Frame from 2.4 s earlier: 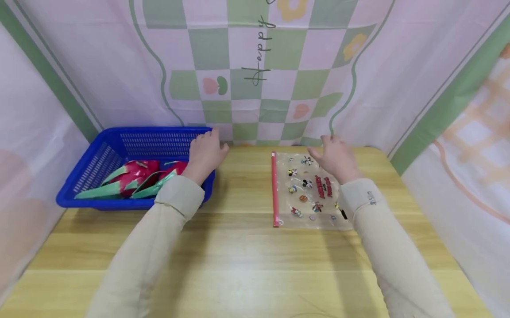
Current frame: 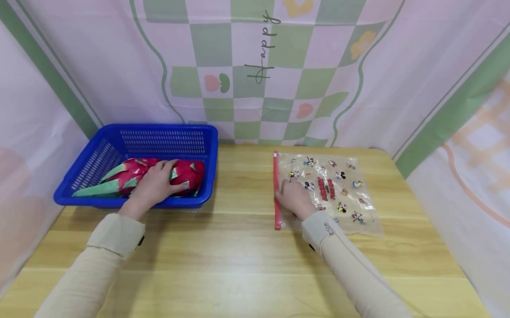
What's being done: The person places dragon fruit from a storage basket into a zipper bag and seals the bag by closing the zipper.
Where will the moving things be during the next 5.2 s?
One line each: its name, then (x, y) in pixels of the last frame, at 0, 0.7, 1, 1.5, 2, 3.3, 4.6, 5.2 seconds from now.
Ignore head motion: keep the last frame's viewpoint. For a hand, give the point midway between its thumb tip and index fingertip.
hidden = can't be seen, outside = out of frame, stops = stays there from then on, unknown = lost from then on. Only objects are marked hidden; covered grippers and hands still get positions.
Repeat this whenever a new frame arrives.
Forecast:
clear cartoon-printed zipper bag: (324, 192) (325, 191) (325, 191) (327, 190) (327, 187) (319, 180) (323, 179) (325, 178)
right hand: (290, 191) (291, 194) (291, 192) (293, 190) (296, 181) (298, 189) (304, 192) (311, 187)

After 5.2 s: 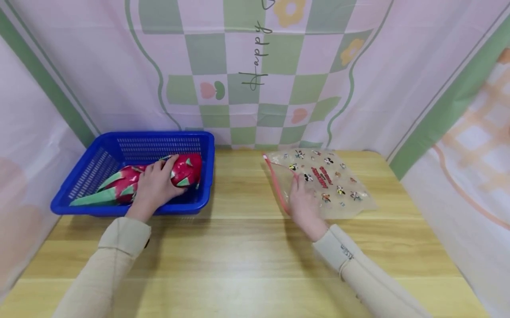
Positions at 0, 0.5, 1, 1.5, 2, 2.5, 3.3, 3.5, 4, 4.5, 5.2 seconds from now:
clear cartoon-printed zipper bag: (319, 180) (320, 179) (317, 177) (315, 175) (313, 175) (310, 174) (306, 174) stops
red and green dragon fruit: (176, 173) (171, 162) (178, 152) (197, 156) (219, 164) (235, 166) (252, 175) (254, 175) (257, 175) (260, 178) (264, 175)
left hand: (192, 172) (185, 162) (192, 152) (212, 157) (233, 165) (249, 168) (267, 176) (269, 176) (271, 177) (276, 179) (276, 175)
right hand: (306, 189) (310, 189) (309, 185) (306, 184) (304, 185) (299, 185) (294, 187) (293, 188) (292, 188) (291, 188) (290, 182)

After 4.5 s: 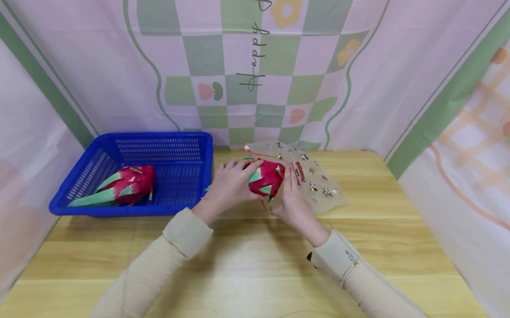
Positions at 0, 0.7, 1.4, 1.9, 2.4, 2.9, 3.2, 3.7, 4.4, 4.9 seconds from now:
red and green dragon fruit: (258, 178) (262, 175) (260, 184) (256, 192) (256, 195) (256, 194) (258, 185) stops
left hand: (274, 179) (274, 175) (268, 183) (267, 191) (262, 193) (263, 189) (262, 183) (263, 181) (266, 180) (266, 184)

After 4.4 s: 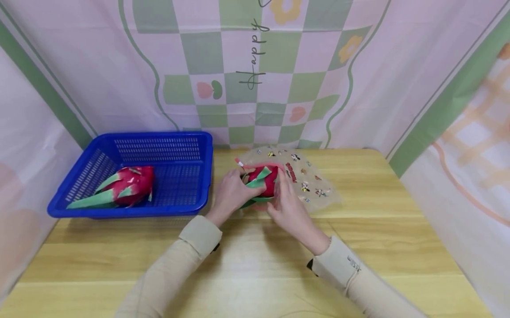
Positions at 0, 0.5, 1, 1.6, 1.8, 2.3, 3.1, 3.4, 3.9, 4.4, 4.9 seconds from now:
red and green dragon fruit: (260, 183) (260, 185) (258, 188) (261, 185) (263, 183) (268, 180) (272, 176) (273, 175) (277, 174) (277, 172) (277, 169)
left hand: (267, 180) (267, 184) (254, 195) (259, 197) (262, 193) (267, 188) (267, 184) (270, 181) (270, 173) stops
right hand: (284, 185) (286, 184) (284, 185) (287, 183) (289, 183) (289, 183) (284, 180) (285, 180) (289, 178) (289, 176) (285, 175)

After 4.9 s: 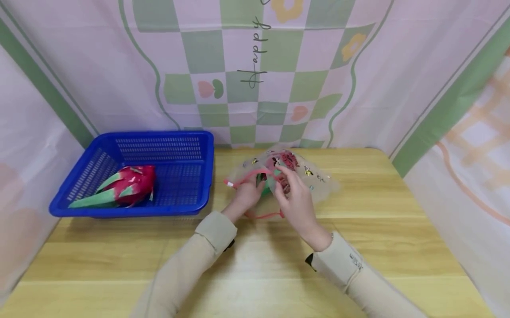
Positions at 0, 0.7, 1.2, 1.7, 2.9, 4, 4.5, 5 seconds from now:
red and green dragon fruit: (127, 185) (127, 185) (127, 185) (127, 185) (128, 185) (134, 183) (138, 179) (144, 162)
left hand: (273, 175) (275, 196) (238, 176) (167, 158) (131, 184) (135, 186) (140, 180) (147, 167)
right hand: (287, 174) (286, 176) (286, 175) (288, 175) (294, 175) (294, 174) (293, 169) (294, 161)

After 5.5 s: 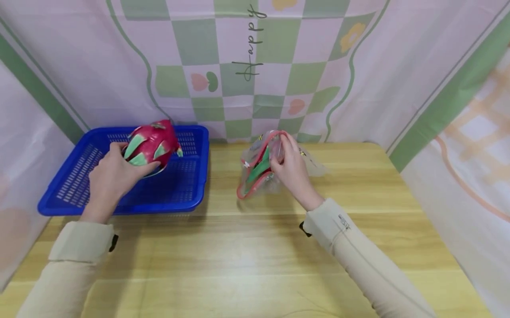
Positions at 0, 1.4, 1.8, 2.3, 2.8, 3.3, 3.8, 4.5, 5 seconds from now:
clear cartoon-printed zipper bag: (275, 162) (276, 160) (277, 159) (277, 159) (279, 157) (280, 156) stops
red and green dragon fruit: (148, 148) (196, 160) (199, 160) (214, 170) (228, 178) (238, 181) (242, 173) (247, 171) (250, 171)
left hand: (153, 154) (194, 161) (197, 163) (210, 173) (223, 181) (235, 182) (240, 176) (245, 174) (249, 173)
right hand: (288, 145) (289, 148) (289, 151) (292, 154) (288, 154) (289, 154) (288, 156) stops

